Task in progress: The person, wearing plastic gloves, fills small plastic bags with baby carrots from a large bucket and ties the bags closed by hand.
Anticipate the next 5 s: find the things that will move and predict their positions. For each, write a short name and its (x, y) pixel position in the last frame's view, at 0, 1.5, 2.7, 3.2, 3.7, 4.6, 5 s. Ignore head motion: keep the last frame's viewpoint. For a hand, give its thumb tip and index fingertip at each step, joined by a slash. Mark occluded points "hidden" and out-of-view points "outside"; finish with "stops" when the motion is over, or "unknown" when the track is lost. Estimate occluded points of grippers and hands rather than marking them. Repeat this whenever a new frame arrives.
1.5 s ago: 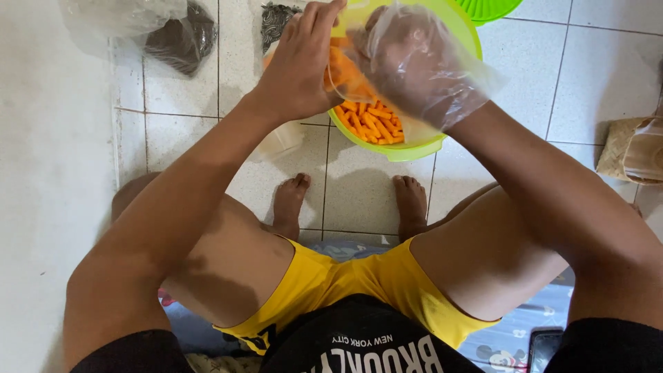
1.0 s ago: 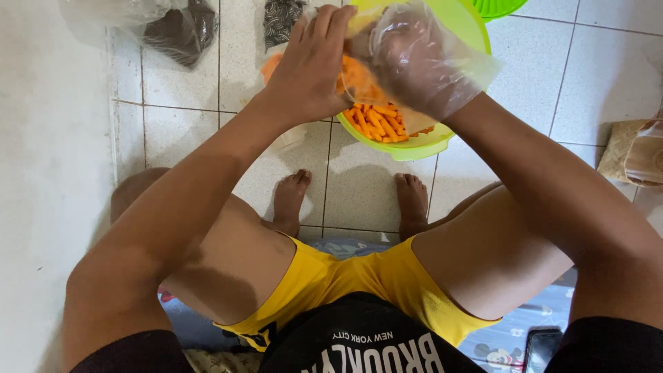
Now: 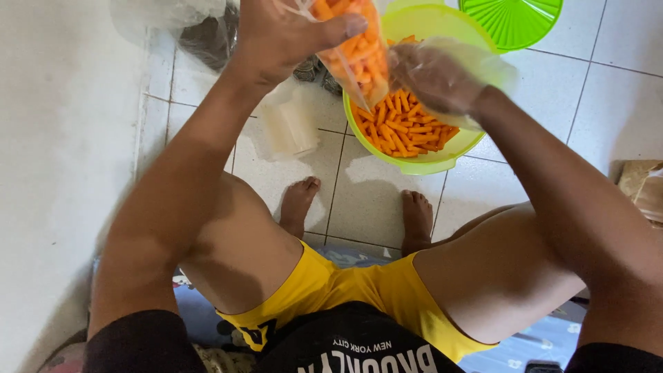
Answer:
clear plastic bag of orange sticks: (350, 44) (324, 29) (331, 30) (335, 38) (368, 61) (377, 84) (378, 93)
orange carrot-like stick: hidden hidden hidden (426, 51) (462, 4) hidden hidden
left hand: (352, 28)/outside (329, 22)/outside (345, 49)/(322, 1) (343, 71)/(336, 14) (357, 110)/(361, 49) (347, 133)/(363, 82) (348, 142)/(360, 100)
right hand: (392, 55)/(384, 61) (423, 59)/(423, 46) (378, 82)/(391, 81) (446, 48)/(441, 45) outside (464, 59)/(457, 55) (433, 103)/(457, 83)

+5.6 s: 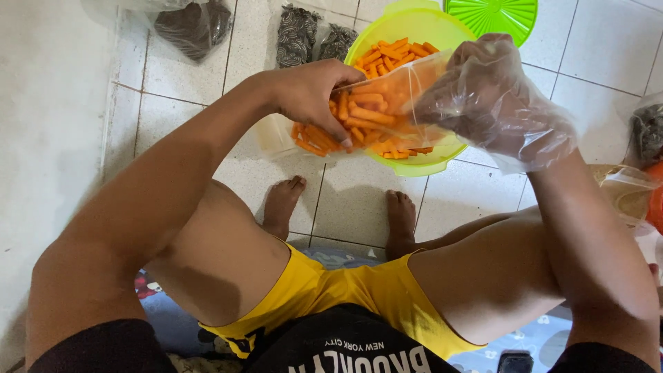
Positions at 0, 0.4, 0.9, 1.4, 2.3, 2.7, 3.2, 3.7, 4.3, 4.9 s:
clear plastic bag of orange sticks: (373, 106) (381, 107) (391, 100) (392, 111) (400, 99) (398, 97) (395, 89) stops
left hand: (339, 151)/(351, 112) (336, 153)/(345, 118) (357, 134)/(367, 93) (360, 145)/(379, 95) (368, 138)/(377, 96) (368, 138)/(374, 91) (368, 132)/(369, 90) stops
right hand: (441, 127)/(439, 91) (463, 114)/(452, 82) (476, 98)/(449, 96) (555, 112)/(443, 115) (584, 102)/(481, 78) (508, 34)/(439, 36) (531, 15)/(452, 19) (530, 15)/(450, 41) (529, 23)/(441, 50) (491, 43)/(433, 53)

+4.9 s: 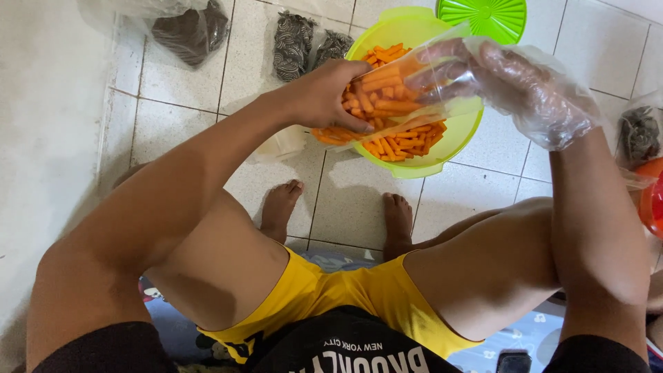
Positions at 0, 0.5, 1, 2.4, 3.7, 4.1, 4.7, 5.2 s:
clear plastic bag of orange sticks: (390, 93) (379, 92) (352, 44) (331, 50) (369, 96) (369, 95) (368, 96) (337, 41)
left hand: (364, 132)/(362, 96) (352, 134)/(351, 95) (335, 85)/(333, 27) (322, 95)/(322, 31) (336, 131)/(353, 81) (337, 133)/(351, 84) (342, 135)/(350, 90) (333, 74)/(325, 31)
right hand: (480, 45)/(425, 55) (527, 76)/(446, 58) outside (479, 39)/(484, 29) (446, 86)/(416, 93) (467, 65)/(452, 59) (436, 80)/(430, 80) (441, 44)/(439, 39)

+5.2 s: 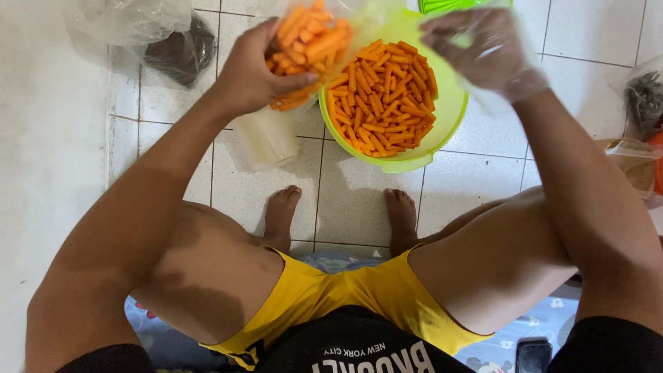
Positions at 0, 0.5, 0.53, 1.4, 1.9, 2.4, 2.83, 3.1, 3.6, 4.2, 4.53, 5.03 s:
clear plastic bag of orange sticks: (315, 47) (309, 43) (308, 42) (338, 59) (358, 77) (365, 95) (365, 98) (366, 97) (360, 105) (349, 104) (356, 102) (337, 59)
orange carrot-like stick: hidden hidden hidden (471, 0) (411, 37) (385, 69) hidden hidden hidden hidden hidden hidden
left hand: (314, 80)/(302, 38) (309, 76)/(296, 36) (309, 77)/(296, 37) (329, 98)/(319, 56) (342, 124)/(336, 85) (342, 137)/(342, 94) (339, 142)/(339, 99) (342, 141)/(340, 99) (334, 146)/(338, 103) (330, 141)/(334, 104) (337, 141)/(334, 105) (327, 100)/(319, 48)
right hand: (425, 36)/(423, 31) (368, 74)/(343, 63) (367, 76)/(349, 65) (479, 6)/outside (423, 41)/(430, 27) (417, 71)/(423, 70) (395, 72)/(417, 80) (403, 67)/(422, 76) (393, 95)/(408, 102) (397, 91)/(358, 94) (402, 86)/(368, 78) (444, 19)/(446, 20)

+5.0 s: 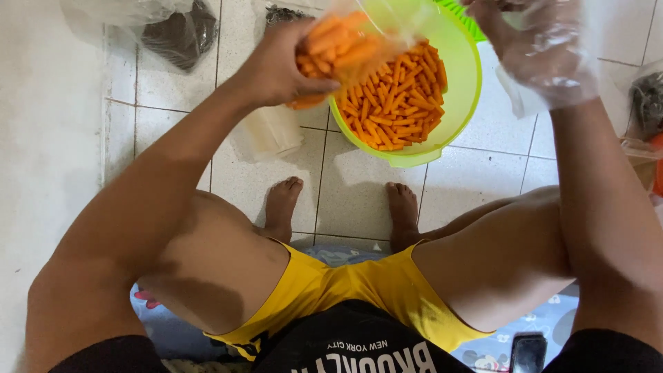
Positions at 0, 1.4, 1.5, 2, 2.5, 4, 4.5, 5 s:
clear plastic bag of orange sticks: (347, 48) (347, 39) (342, 36) (356, 50) (364, 63) (356, 77) (362, 50) outside
orange carrot-like stick: hidden hidden (434, 55) outside (405, 34) hidden hidden hidden
left hand: (335, 90)/(328, 36) (336, 89)/(332, 37) (336, 87)/(331, 36) (344, 99)/(339, 44) (343, 113)/(343, 67) (337, 121)/(338, 80) (336, 100)/(334, 50) (317, 19)/outside
right hand: (458, 9)/(460, 9) (420, 79)/(413, 86) (437, 59)/(429, 62) outside (428, 30)/(429, 19) (397, 65)/(372, 58) (442, 22)/(434, 8) (443, 22)/(435, 20)

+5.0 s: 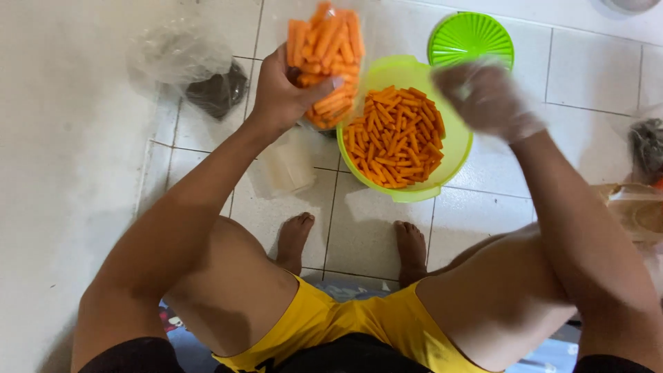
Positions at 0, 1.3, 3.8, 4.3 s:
clear plastic bag of orange sticks: (326, 54) (351, 61) (381, 121) (378, 123)
left hand: (337, 85)/(326, 54) (351, 102)/(341, 71) (353, 152)/(358, 114) (351, 155)/(361, 115)
right hand: (442, 85)/(436, 83) (398, 147)/(403, 149) (452, 92)/(433, 92) (430, 101)/(412, 116)

